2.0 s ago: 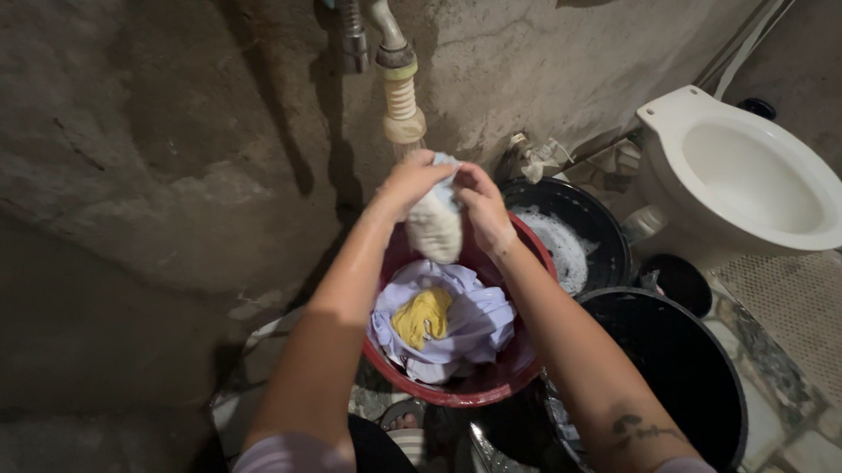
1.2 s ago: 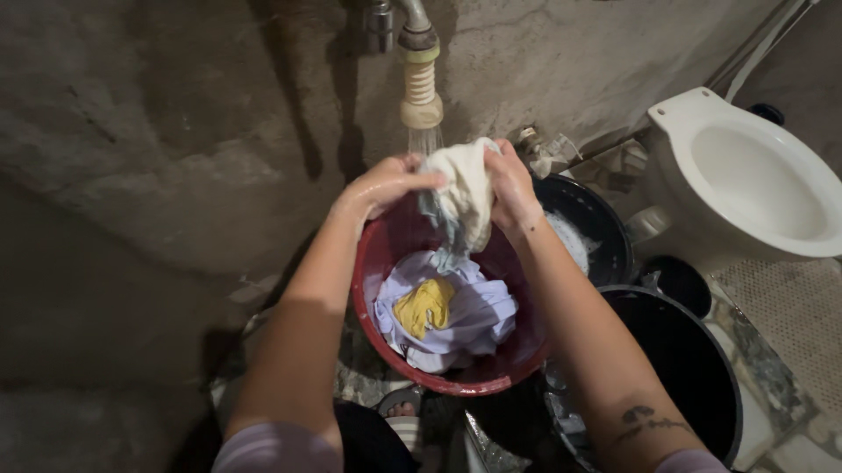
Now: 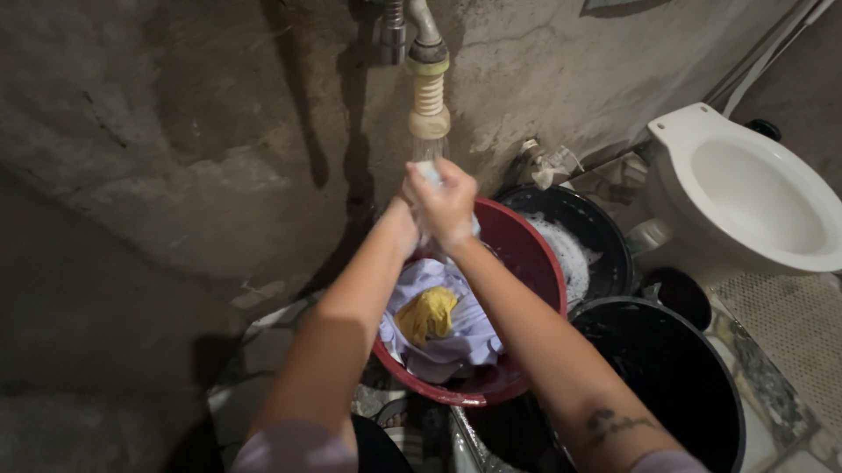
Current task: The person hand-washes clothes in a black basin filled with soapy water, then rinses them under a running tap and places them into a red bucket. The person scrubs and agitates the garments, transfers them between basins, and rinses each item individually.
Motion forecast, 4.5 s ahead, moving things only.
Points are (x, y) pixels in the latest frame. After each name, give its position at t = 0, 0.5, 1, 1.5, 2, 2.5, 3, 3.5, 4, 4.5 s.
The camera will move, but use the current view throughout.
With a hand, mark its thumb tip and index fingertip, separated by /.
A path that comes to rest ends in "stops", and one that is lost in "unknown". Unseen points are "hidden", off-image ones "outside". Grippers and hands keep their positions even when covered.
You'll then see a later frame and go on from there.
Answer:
white and light blue garment: (428, 191) (430, 233) (413, 221) (422, 198) (420, 218) (409, 209) (430, 213) (467, 264) (441, 189) (429, 186)
left hand: (421, 170)/(445, 173) (446, 164)/(444, 179) (388, 140)/(403, 146) (415, 167)/(440, 167) (420, 176)/(432, 184) (387, 152)/(413, 159) (427, 167)/(446, 171) (436, 134)/(451, 133) (434, 162)/(442, 177) (424, 153)/(422, 152)
right hand: (425, 169)/(430, 164) (448, 188)/(454, 168) (435, 188)/(423, 179) (415, 157)/(416, 151) (414, 142)/(407, 152) (404, 130)/(399, 129) (412, 179)/(426, 177) (454, 227)/(463, 219) (490, 139)/(475, 128) (448, 165)/(415, 179)

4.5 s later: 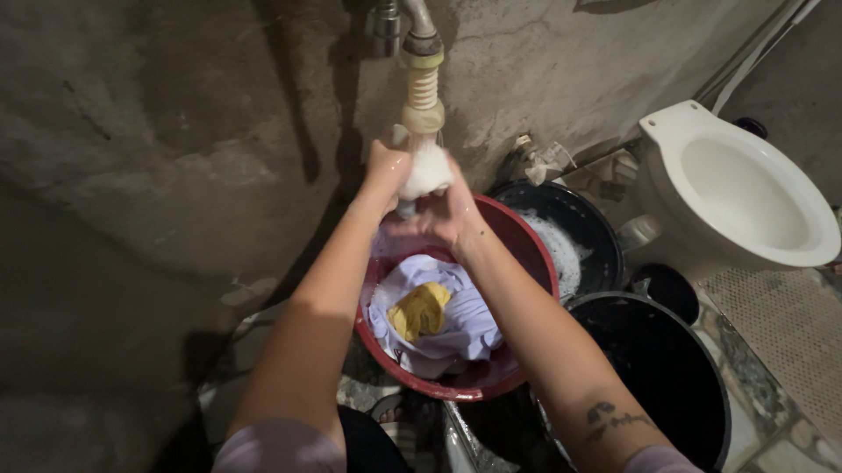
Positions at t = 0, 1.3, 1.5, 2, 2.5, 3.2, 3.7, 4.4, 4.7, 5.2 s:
white and light blue garment: (424, 173) (435, 176) (436, 174) (405, 206) (423, 168) (442, 194) (439, 229) (434, 170) (427, 214) (423, 183)
left hand: (419, 140)/(417, 139) (429, 135)/(436, 137) (447, 163)/(439, 142) (397, 120)/(414, 126) (425, 150)/(423, 159) (416, 137)/(418, 121) (427, 162)/(443, 168) (429, 138)/(437, 149) (432, 142)/(437, 150) (404, 93)/(424, 103)
right hand: (443, 152)/(410, 166) (439, 137)/(443, 145) (449, 126)/(445, 137) (423, 189)/(415, 176) (442, 136)/(438, 102) (470, 208)/(470, 195) (424, 150)/(428, 155) (399, 201)/(397, 169) (428, 150)/(411, 142) (411, 198)/(407, 190)

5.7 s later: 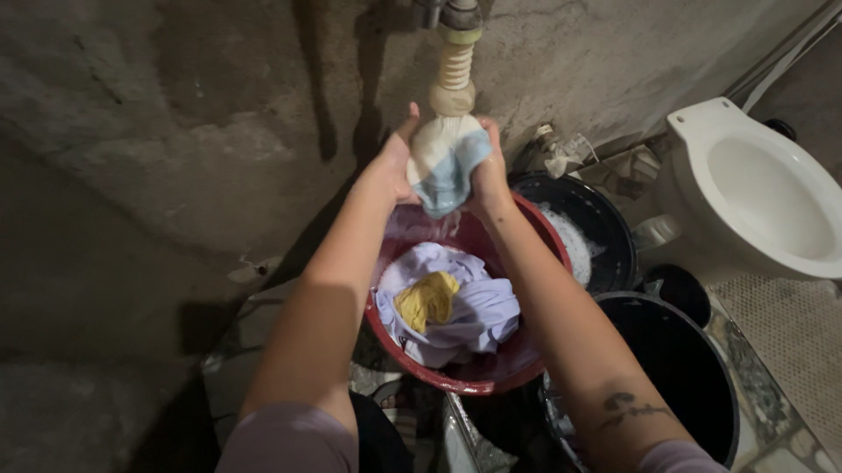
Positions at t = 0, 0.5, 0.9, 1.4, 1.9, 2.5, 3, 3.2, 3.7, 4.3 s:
white and light blue garment: (445, 163) (435, 150) (441, 169) (469, 183) (428, 195) (424, 212) (428, 221) (431, 218) (428, 223) (439, 199)
left hand: (419, 115)/(449, 145) (422, 146)/(445, 145) (426, 135)/(427, 147) (468, 146)/(469, 150) (428, 141)/(421, 142) (444, 161)/(434, 163) (441, 166)/(426, 169) (442, 168)/(427, 170) (437, 172)/(424, 172) (453, 132)/(456, 141)
right hand: (469, 128)/(462, 118) (439, 135)/(444, 128) (460, 143)/(472, 137) (487, 134)/(479, 129) (449, 182)/(458, 145) (447, 235)/(440, 216) (388, 382)/(370, 369) (402, 379)/(385, 366) (420, 347)/(408, 331) (489, 168)/(457, 189)

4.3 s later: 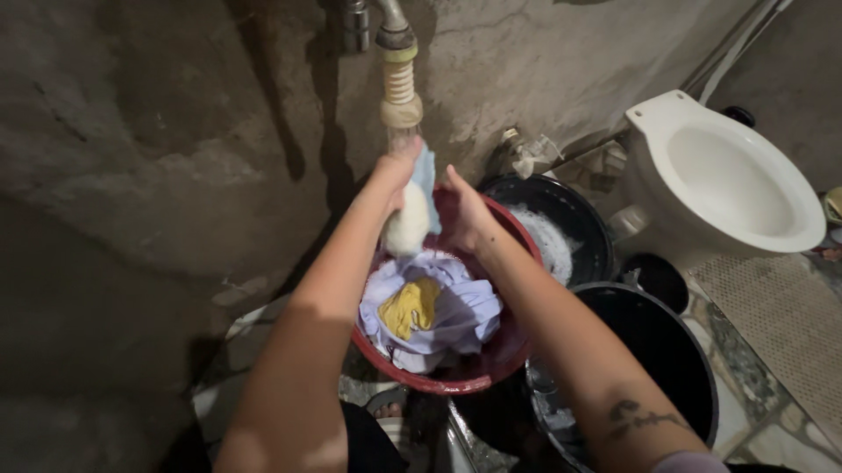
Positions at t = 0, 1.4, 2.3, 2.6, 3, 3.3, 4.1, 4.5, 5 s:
white and light blue garment: (412, 204) (408, 181) (424, 176) (414, 183) (420, 173) (415, 171) (419, 177) (413, 179) (404, 173)
left hand: (417, 139)/(422, 147) (399, 159)/(415, 161) (398, 167)/(393, 157) (394, 148)/(405, 150) (387, 162)/(401, 148) (383, 202)/(405, 186) (406, 163)/(426, 159) (400, 164)/(421, 167) (394, 157)/(422, 168)
right hand: (451, 167)/(425, 190) (400, 143)/(395, 141) (458, 135)/(450, 125) (453, 161)/(438, 191) (436, 146)/(419, 149) (437, 125)/(433, 127) (403, 163)/(417, 163) (412, 153)/(419, 155) (388, 165)/(397, 147)

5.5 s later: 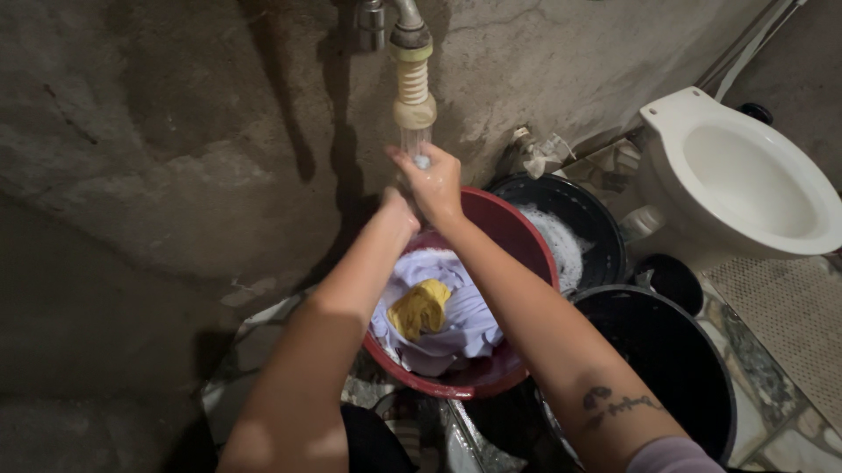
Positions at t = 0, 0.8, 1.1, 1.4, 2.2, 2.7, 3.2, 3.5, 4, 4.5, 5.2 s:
white and light blue garment: (418, 171) (540, 307) (559, 345) (550, 393) stops
yellow garment: (418, 307) (418, 307) (418, 307) (420, 316) (404, 236) (398, 182) (418, 229) (407, 188) (412, 211) (402, 198) (415, 207)
left hand: (408, 164)/(429, 162) (490, 257)/(483, 265) (482, 304)/(473, 296) (448, 285)/(428, 267) (397, 247)/(378, 212) (416, 211)/(389, 187) (400, 165)/(417, 173) (369, 169)/(377, 189) (413, 174)/(422, 185) (360, 158)/(370, 165) (413, 184)/(418, 176)
right hand: (397, 156)/(398, 153) (529, 269)/(540, 270) (567, 320)/(580, 311) (523, 306)/(532, 292) (409, 194)/(399, 198) (400, 158)/(387, 143) (412, 178)/(398, 177) (428, 169)/(417, 157) (412, 151)/(401, 148) (439, 162)/(428, 165) (424, 162)/(422, 162)

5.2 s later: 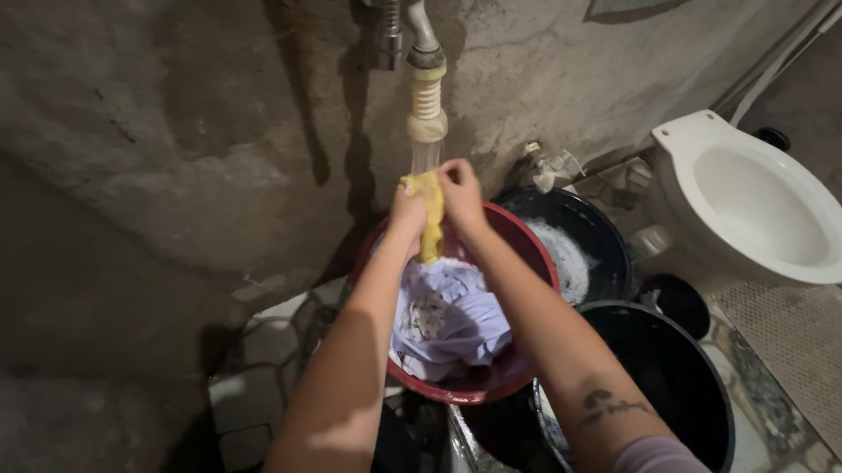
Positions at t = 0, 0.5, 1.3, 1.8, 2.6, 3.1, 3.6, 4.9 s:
yellow garment: (428, 213) (431, 195) (429, 203) (428, 208) (442, 191) (426, 205) (452, 184) (417, 221)
left hand: (428, 190)/(432, 183) (391, 151)/(401, 154) (411, 191)/(429, 184) (416, 171)/(406, 164) (440, 185)/(437, 200) (423, 185)/(425, 178) (444, 199)/(442, 195) (425, 182)/(425, 173)
right hand: (439, 169)/(437, 169) (437, 199)/(428, 192) (411, 175)/(415, 183) (445, 191)/(439, 169) (450, 151)/(452, 150) (451, 170)/(444, 176) (457, 156)/(468, 122) (438, 178)/(440, 165)

